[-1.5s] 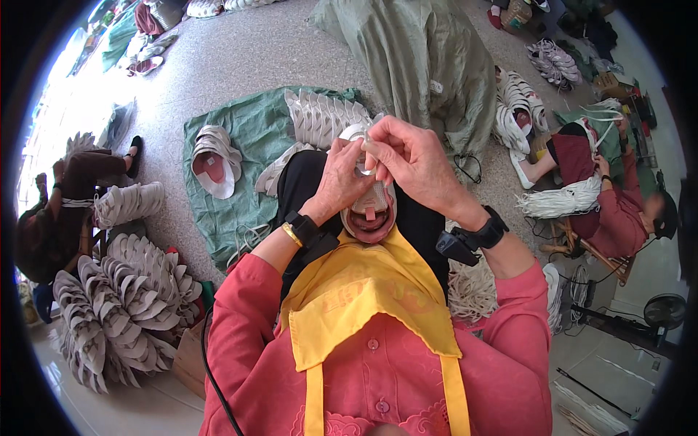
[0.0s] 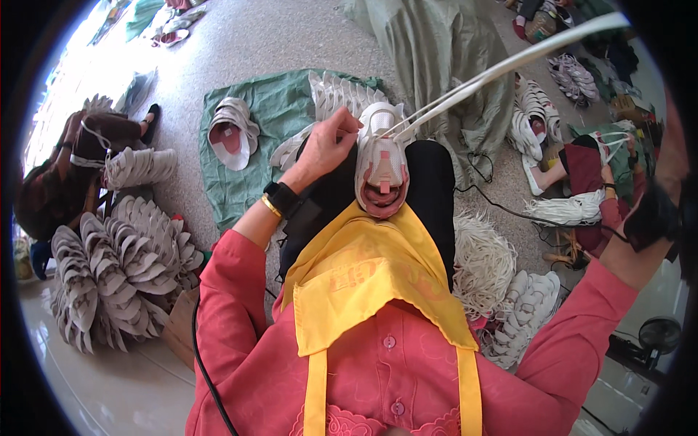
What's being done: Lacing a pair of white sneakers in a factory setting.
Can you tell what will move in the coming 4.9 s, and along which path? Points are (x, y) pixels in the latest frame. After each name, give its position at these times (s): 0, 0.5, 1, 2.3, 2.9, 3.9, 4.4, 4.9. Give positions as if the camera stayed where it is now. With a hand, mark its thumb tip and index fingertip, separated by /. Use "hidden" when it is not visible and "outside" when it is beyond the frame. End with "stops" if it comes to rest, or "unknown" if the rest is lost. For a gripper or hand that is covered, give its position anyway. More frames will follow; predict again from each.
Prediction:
white flat shoelace: hidden hidden (518, 122) (385, 150) stops
left hand: (357, 135)/(357, 124) (381, 124)/(380, 120) (389, 147)/(384, 137) (367, 141)/(362, 134) (372, 137)/(370, 132) (367, 143)/(360, 135) (372, 138)/(366, 136) (369, 138)/(364, 140)

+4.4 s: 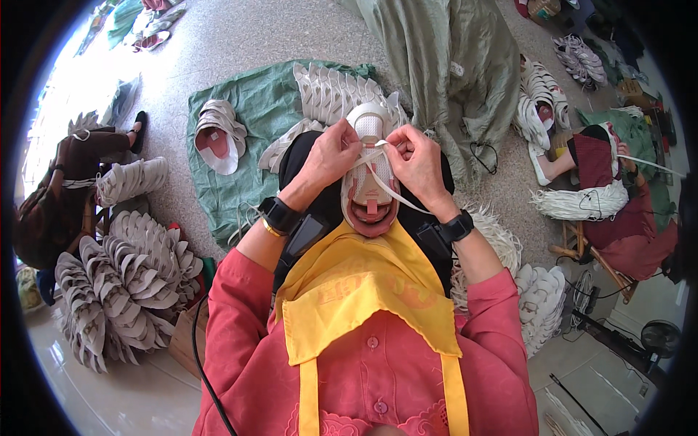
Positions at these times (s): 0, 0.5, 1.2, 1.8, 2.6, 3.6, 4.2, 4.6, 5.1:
left hand: (358, 142)/(351, 139) (355, 142)/(350, 143) (359, 146)/(351, 141) (361, 166)/(342, 159) (360, 165)/(348, 163) (342, 185)/(330, 185) (364, 138)/(351, 136) (340, 169)/(329, 166) (338, 172)/(330, 168)
right hand: (387, 146)/(392, 142) (389, 145)/(393, 143) (392, 158)/(401, 154) (402, 186)/(406, 182) (391, 147)/(396, 148) (390, 162)/(394, 156) (381, 151)/(385, 146) (384, 171)/(389, 157) (395, 175)/(394, 164)

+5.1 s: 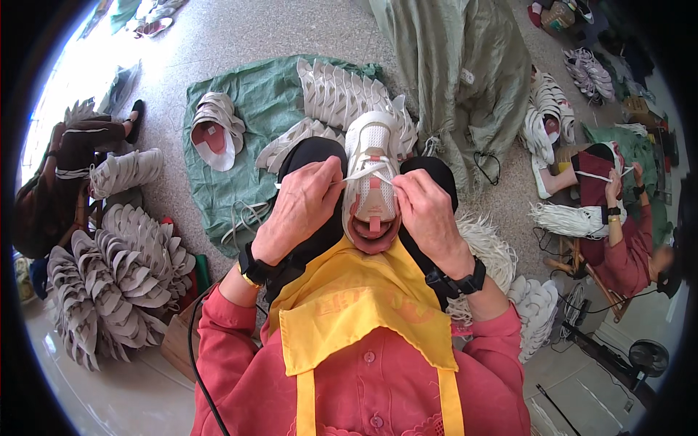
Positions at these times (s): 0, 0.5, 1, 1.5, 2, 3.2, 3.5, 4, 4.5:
white flat shoelace: (371, 170) (374, 166) (373, 165) (373, 163) (371, 161) (374, 157) (374, 154) (370, 156) (371, 161)
left hand: (339, 183)/(332, 178) (333, 182)/(325, 179) (286, 194)/(278, 190) (216, 182)/(209, 184) (144, 166)/(145, 169) (147, 173)/(147, 175) (147, 181)/(147, 184) (157, 165)/(153, 165) (300, 234)/(293, 233)
right hand: (399, 189)/(399, 178) (421, 183)/(422, 180) (482, 210)/(483, 206) (525, 227)/(527, 224) (548, 231)/(550, 230) (557, 238)/(558, 235) (553, 232)/(554, 229) (530, 208)/(527, 214) (480, 216)/(473, 207)

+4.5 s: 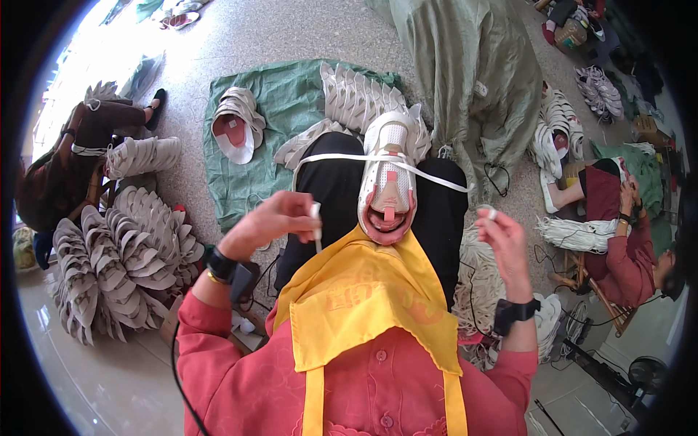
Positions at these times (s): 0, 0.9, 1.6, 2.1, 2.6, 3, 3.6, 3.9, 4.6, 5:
left hand: (316, 223)/(309, 222) (363, 152)/(353, 148) (366, 151)/(353, 149) (371, 160)/(358, 154) (369, 159)/(357, 152) (370, 160)/(355, 154) (367, 160)/(354, 157) (369, 158)/(350, 153) (375, 166)/(366, 159) (372, 179)/(370, 158)
right hand: (489, 219)/(482, 211) (420, 165)/(418, 154) (420, 163)/(417, 152) (421, 161)/(418, 156) (418, 162)/(418, 160) (419, 163)/(421, 163) (410, 164)/(415, 163) (412, 167)/(424, 164) (413, 172)/(416, 164) (414, 174)/(413, 165)

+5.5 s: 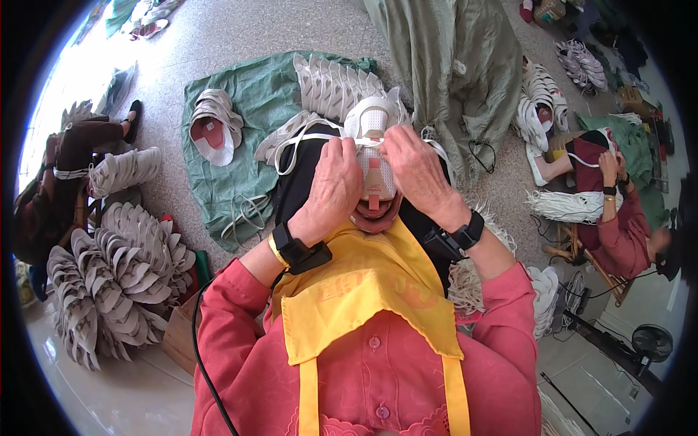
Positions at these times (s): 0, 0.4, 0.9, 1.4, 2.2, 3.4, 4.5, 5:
white flat shoelace: (368, 142) (358, 139) (358, 138) (371, 144) (382, 146) (387, 142) (372, 153) (374, 156)
left hand: (352, 166)/(352, 149) (350, 162)/(350, 150) (351, 155)/(351, 145) (353, 155)/(346, 153) (369, 158)/(356, 157) (374, 142)/(373, 140) (251, 138)/(252, 143) (305, 149)/(302, 134)
right hand: (387, 157)/(389, 152) (362, 156)/(365, 151) (365, 149)/(369, 151) (395, 143)/(398, 151) (414, 143)/(417, 152) (399, 136)/(402, 141) (493, 177)/(492, 181) (464, 166)/(458, 162)

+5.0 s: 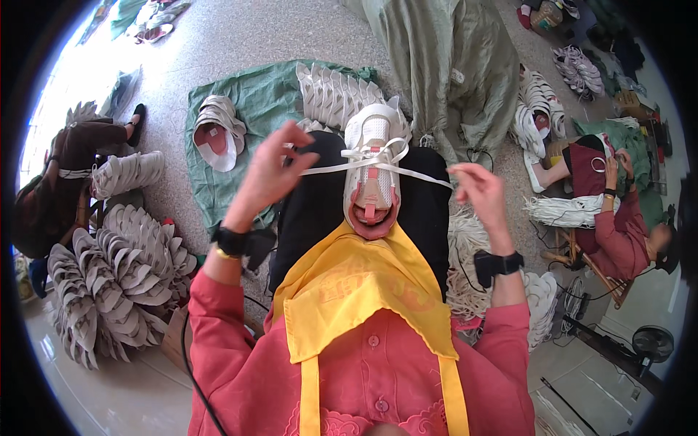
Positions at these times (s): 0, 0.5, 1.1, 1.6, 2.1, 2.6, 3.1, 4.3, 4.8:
left hand: (308, 155)/(305, 141) (354, 158)/(351, 159) (366, 172)/(357, 160) (363, 169)/(354, 163) (345, 168)/(337, 158) (301, 183)/(291, 177) (366, 181)/(352, 168) (239, 183)/(231, 183) (206, 182)/(201, 182)
right hand: (462, 173)/(455, 168) (399, 179)/(401, 180) (451, 197)/(453, 202) (400, 160)/(401, 151) (391, 173)/(402, 165) (395, 177)/(401, 166) (392, 180)/(400, 173) (507, 201)/(508, 194) (514, 207)/(512, 197)

